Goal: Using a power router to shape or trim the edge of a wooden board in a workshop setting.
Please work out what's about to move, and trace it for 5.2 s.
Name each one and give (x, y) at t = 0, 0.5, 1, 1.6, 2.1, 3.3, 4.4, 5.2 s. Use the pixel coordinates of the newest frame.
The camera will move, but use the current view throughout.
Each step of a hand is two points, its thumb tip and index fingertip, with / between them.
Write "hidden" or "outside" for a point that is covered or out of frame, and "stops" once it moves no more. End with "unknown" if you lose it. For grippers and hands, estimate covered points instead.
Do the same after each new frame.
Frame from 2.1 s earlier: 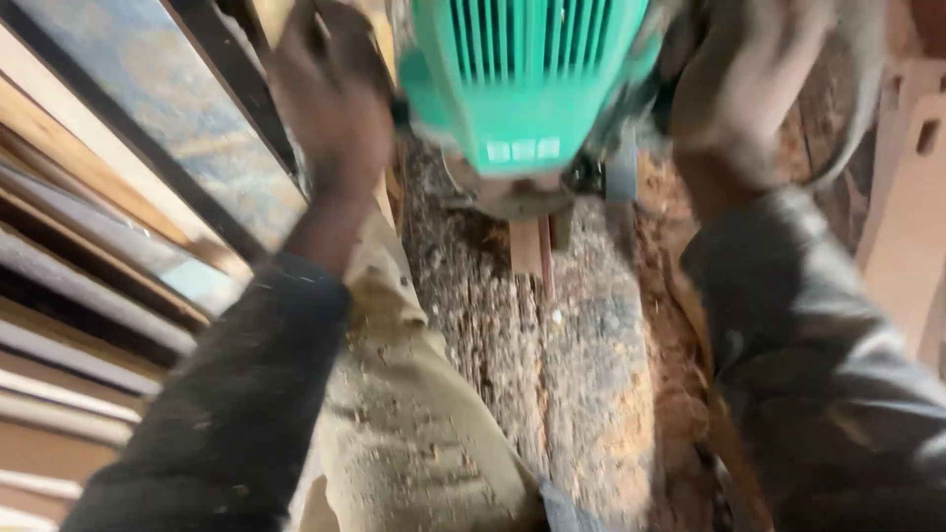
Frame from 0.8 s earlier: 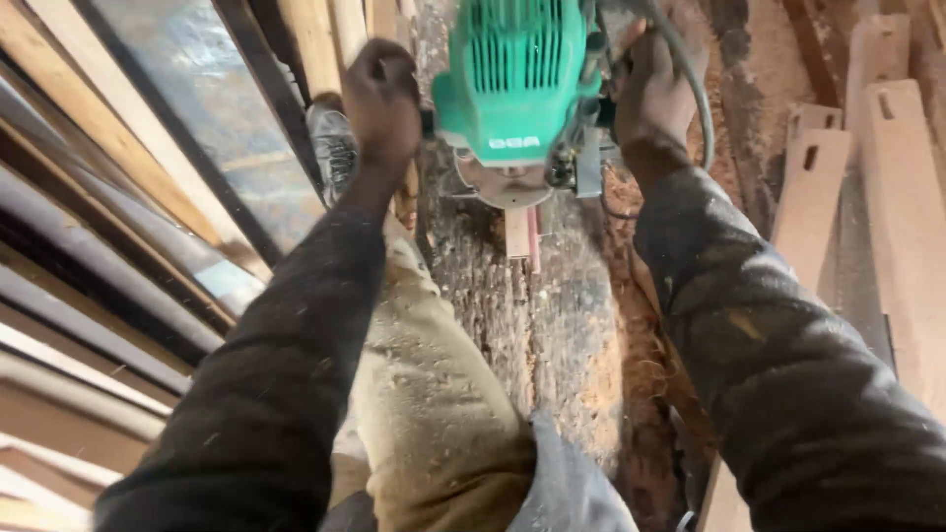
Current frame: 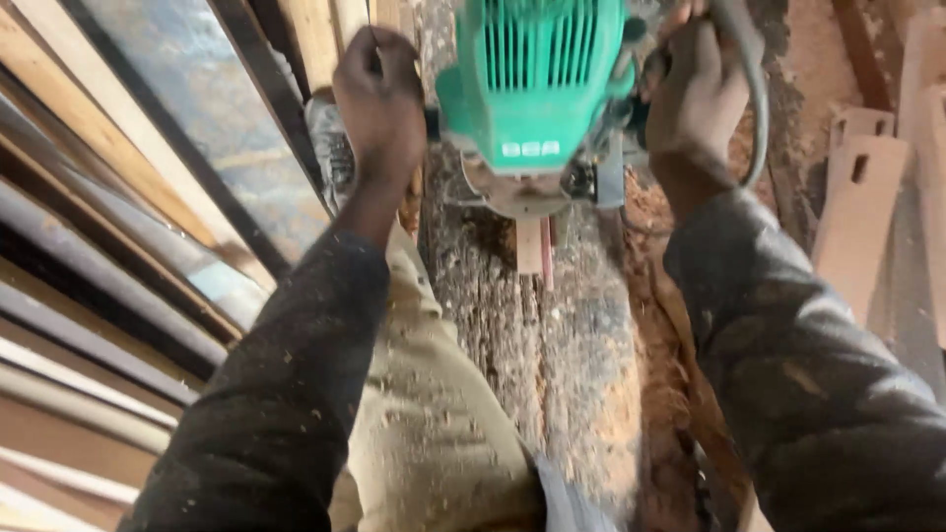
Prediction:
green DCA power router: (535, 92) (539, 85) (537, 74) (538, 86) (527, 85) (528, 73) (522, 97) (523, 125)
left hand: (395, 42)/(407, 63) (397, 27)/(411, 42) (390, 18)/(406, 36) (394, 31)/(408, 48) (406, 65)/(419, 72) (390, 37)/(410, 46) (406, 76)/(415, 89) (394, 99)/(412, 102)
right hand: (686, 20)/(678, 44) (697, 4)/outside outside/(706, 7) outside/(687, 22) (672, 44)/(652, 55) (688, 19)/(666, 18) (668, 53)/(659, 47) (659, 70)/(640, 93)

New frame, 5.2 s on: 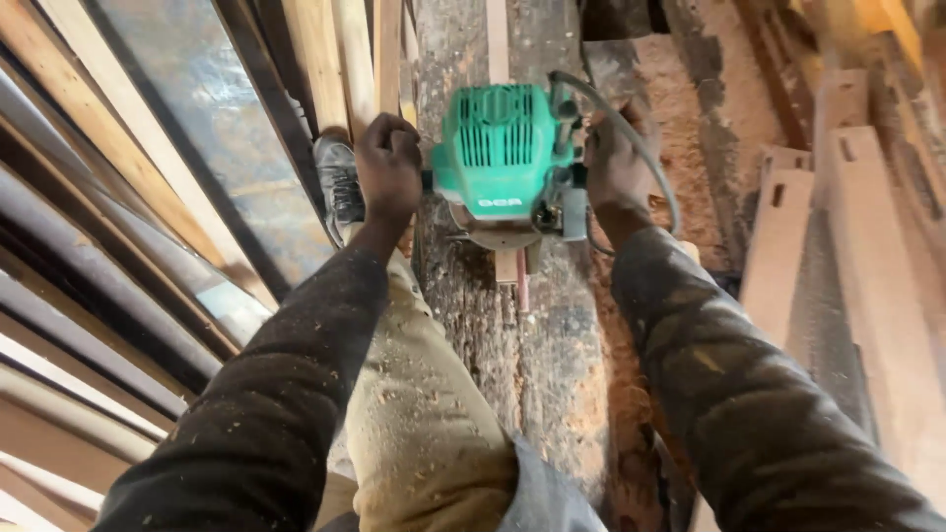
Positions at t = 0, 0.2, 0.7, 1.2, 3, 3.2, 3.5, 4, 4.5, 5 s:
green DCA power router: (500, 160) (502, 130) (503, 106) outside (451, 38) (485, 51) (536, 90) outside outside outside
left hand: (399, 139)/(413, 142) (388, 112)/(409, 114) (383, 68)/(404, 65) outside (379, 77)/(372, 64) (404, 86)/(397, 64) (421, 68)/(414, 52) outside outside outside
right hand: (604, 120)/(591, 136) (627, 90)/(613, 94) (621, 56)/(603, 52) outside unknown

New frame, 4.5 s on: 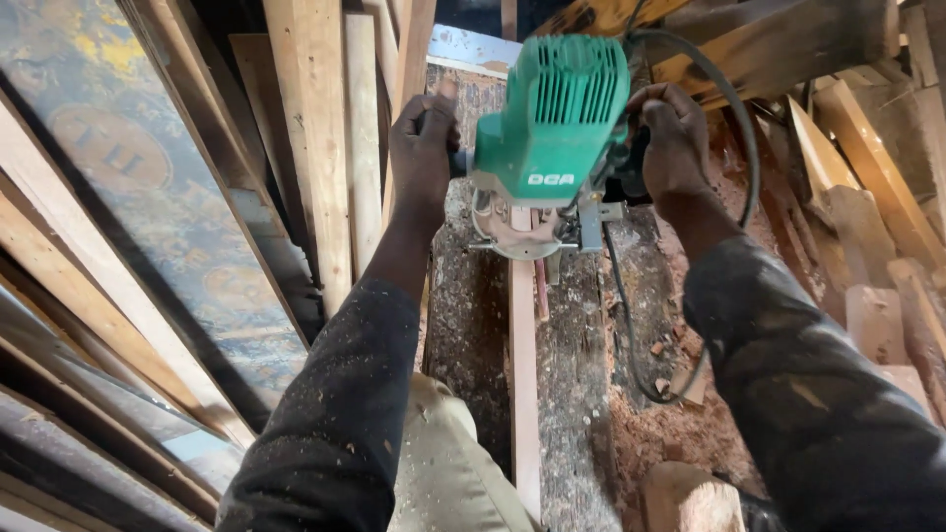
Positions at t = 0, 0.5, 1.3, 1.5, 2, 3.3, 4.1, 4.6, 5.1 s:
left hand: (457, 96)/(451, 127) (431, 95)/(453, 131) (445, 107)/(451, 138) (445, 94)/(450, 122) (438, 86)/(453, 82) (445, 104)/(458, 104) (452, 105)/(464, 105) (452, 89)/(462, 96) (447, 103)/(458, 103)
right hand: (652, 110)/(633, 112) (649, 113)/(639, 113) (648, 121)/(638, 130) (672, 100)/(654, 105) (667, 99)/(651, 111) (648, 117)/(636, 122) (653, 112)/(643, 127) (652, 111)/(645, 112) (640, 110)/(632, 118)

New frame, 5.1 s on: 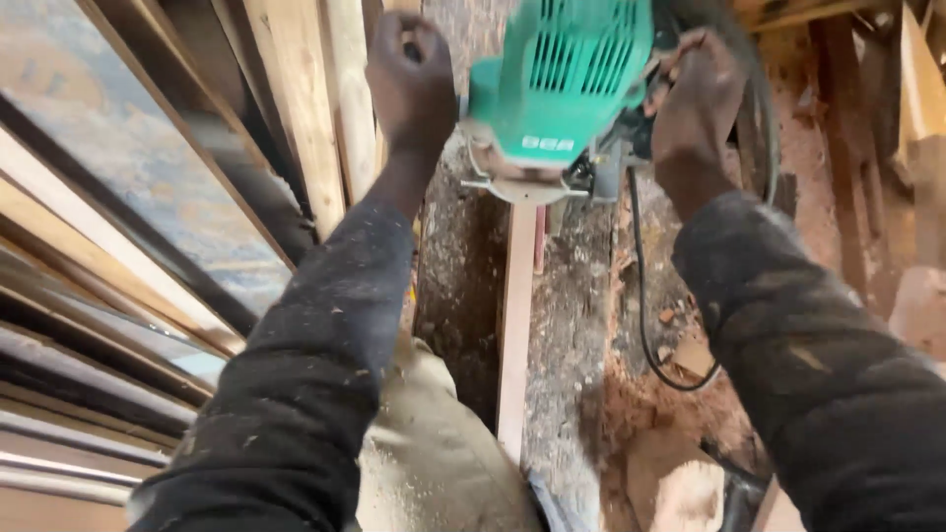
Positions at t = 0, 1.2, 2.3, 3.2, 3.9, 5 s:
left hand: (421, 47)/(435, 46) (425, 44)/(409, 77) (426, 23)/(438, 42) (431, 42)/(434, 70) (425, 23)/(424, 51) (426, 29)/(443, 31)
right hand: (688, 60)/(676, 74) (722, 39)/(705, 52) (702, 45)/(688, 61) (694, 61)/(681, 72) (706, 49)/(744, 43) (702, 33)/(681, 53)

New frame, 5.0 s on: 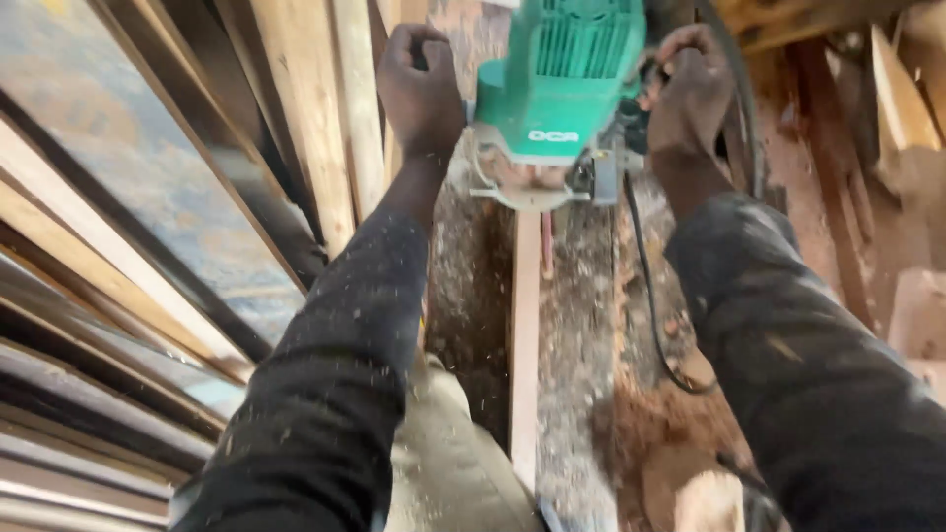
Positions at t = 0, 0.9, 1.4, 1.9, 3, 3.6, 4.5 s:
left hand: (433, 44)/(448, 45) (433, 56)/(450, 57) (431, 17)/(429, 51) (438, 55)/(454, 54) (433, 43)/(449, 46) (434, 43)/(450, 57) (442, 58)/(457, 62)
right hand: (691, 39)/(672, 58) (661, 67)/(658, 66) (691, 44)/(712, 29) (668, 63)/(666, 68) (672, 43)/(661, 55) (687, 45)/(682, 39) (665, 58)/(658, 70)

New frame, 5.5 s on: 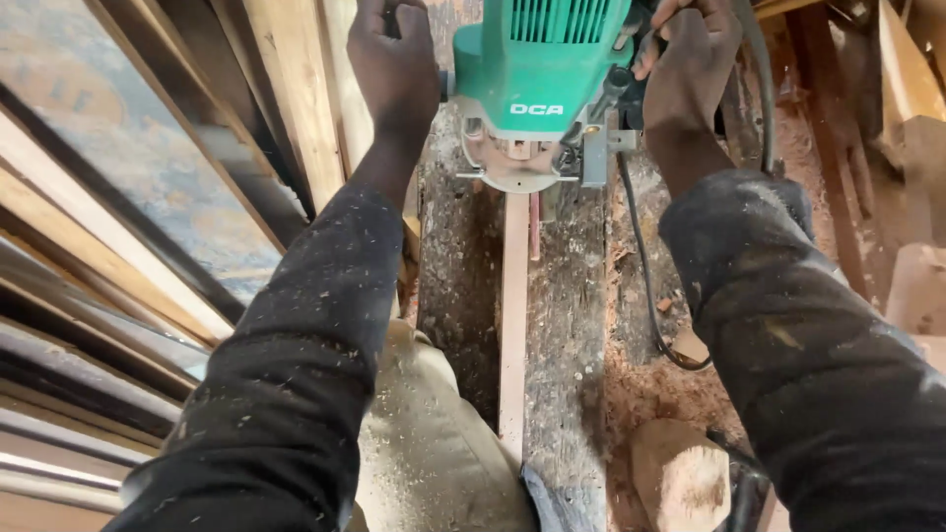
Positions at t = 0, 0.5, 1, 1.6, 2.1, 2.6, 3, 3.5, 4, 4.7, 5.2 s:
green DCA power router: (541, 71) (535, 89) (539, 109) (539, 99) (535, 110) (540, 95) (538, 111) (546, 90) (542, 101) (546, 92) (546, 62)
left hand: (403, 23)/(422, 35) (410, 39)/(426, 50) (413, 38)/(407, 80) (410, 27)/(389, 69) (419, 38)/(396, 73) (403, 42)/(413, 55) (408, 53)/(415, 72) (407, 39)/(423, 44) (410, 40)/(396, 73) (412, 53)/(431, 60) (404, 19)/(424, 24)
right hand: (684, 10)/(665, 36) (670, 37)/(649, 48) (673, 41)/(662, 58) (688, 40)/(691, 23) (679, 58)/(674, 78) (673, 39)/(651, 58) (665, 50)/(647, 74) (669, 52)/(660, 61) (675, 47)/(669, 66) (662, 56)/(652, 61) (668, 31)/(657, 28)

